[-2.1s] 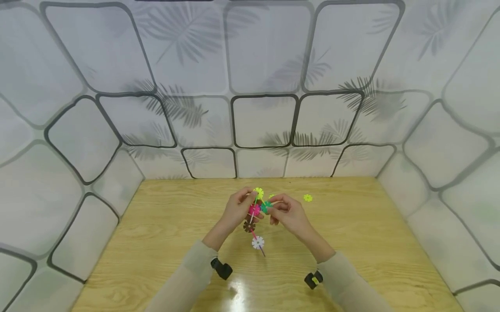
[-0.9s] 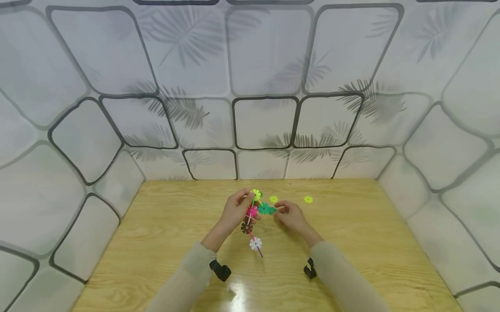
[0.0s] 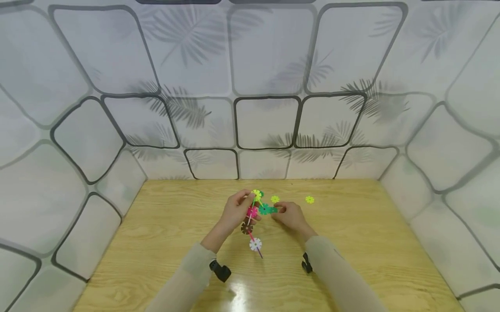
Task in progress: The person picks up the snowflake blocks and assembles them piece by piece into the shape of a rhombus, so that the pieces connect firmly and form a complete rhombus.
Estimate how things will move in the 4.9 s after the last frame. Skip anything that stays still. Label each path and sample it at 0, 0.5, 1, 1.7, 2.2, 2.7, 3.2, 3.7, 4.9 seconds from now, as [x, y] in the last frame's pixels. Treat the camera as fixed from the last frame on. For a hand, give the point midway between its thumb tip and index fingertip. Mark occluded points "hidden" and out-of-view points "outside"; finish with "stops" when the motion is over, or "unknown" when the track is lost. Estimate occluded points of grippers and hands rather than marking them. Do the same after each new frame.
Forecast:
right hand: [273, 210] [273, 212] [275, 213] [276, 207] [276, 214] [275, 218] stops

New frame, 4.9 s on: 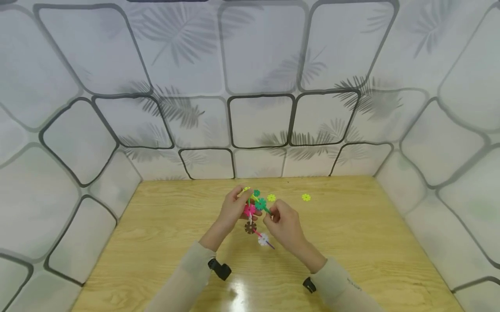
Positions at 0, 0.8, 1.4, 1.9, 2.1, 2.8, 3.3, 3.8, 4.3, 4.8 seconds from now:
left hand: [254, 192] [257, 200] [256, 200] [256, 202] stops
right hand: [269, 216] [267, 209] [267, 208] [266, 208] [266, 209] [265, 211] [266, 210] [282, 201] [297, 197] [307, 197]

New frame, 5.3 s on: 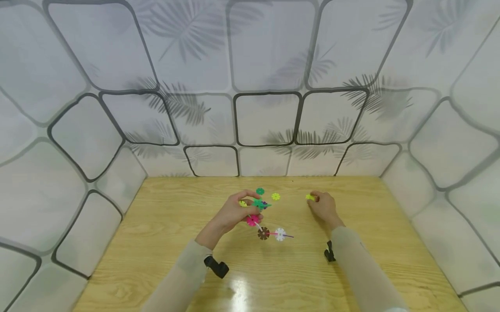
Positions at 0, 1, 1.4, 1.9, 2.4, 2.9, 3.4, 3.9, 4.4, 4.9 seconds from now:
yellow snowflake block: [310, 198] [310, 199] [307, 199] [290, 196] [280, 195] [275, 197] [274, 198] [273, 200] [271, 200] [272, 195]
right hand: [309, 197] [309, 200] [306, 199] [289, 196] [279, 194] [275, 196] [273, 197] [274, 199] [271, 199] [273, 194]

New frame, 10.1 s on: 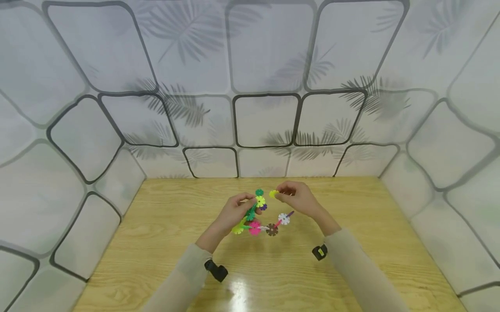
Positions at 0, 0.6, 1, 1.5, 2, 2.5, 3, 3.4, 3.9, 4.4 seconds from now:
multicolored snowflake block chain: [257, 224] [258, 224] [258, 224] [258, 223] [261, 227] [262, 232] [260, 237] [257, 238] stops
teal snowflake block: [250, 215] [251, 214] [251, 215] [251, 215] [252, 219] [253, 226] [249, 232] [247, 235] stops
teal snowflake block: [255, 208] [255, 207] [256, 208] [256, 208] [256, 212] [256, 219] [251, 224] [249, 226] stops
yellow snowflake block: [260, 201] [261, 200] [261, 201] [261, 201] [261, 205] [259, 211] [255, 216] [251, 219] stops
yellow snowflake block: [273, 193] [271, 197] [271, 199] [268, 199] [267, 201] [264, 206] [259, 210] [255, 212] stops
left hand: [258, 201] [259, 200] [259, 200] [259, 201] [261, 203] [261, 206] [255, 212] [251, 214] stops
right hand: [275, 194] [273, 198] [272, 199] [270, 201] [268, 203] [268, 202] [270, 193] [265, 198] [263, 204] [263, 205]

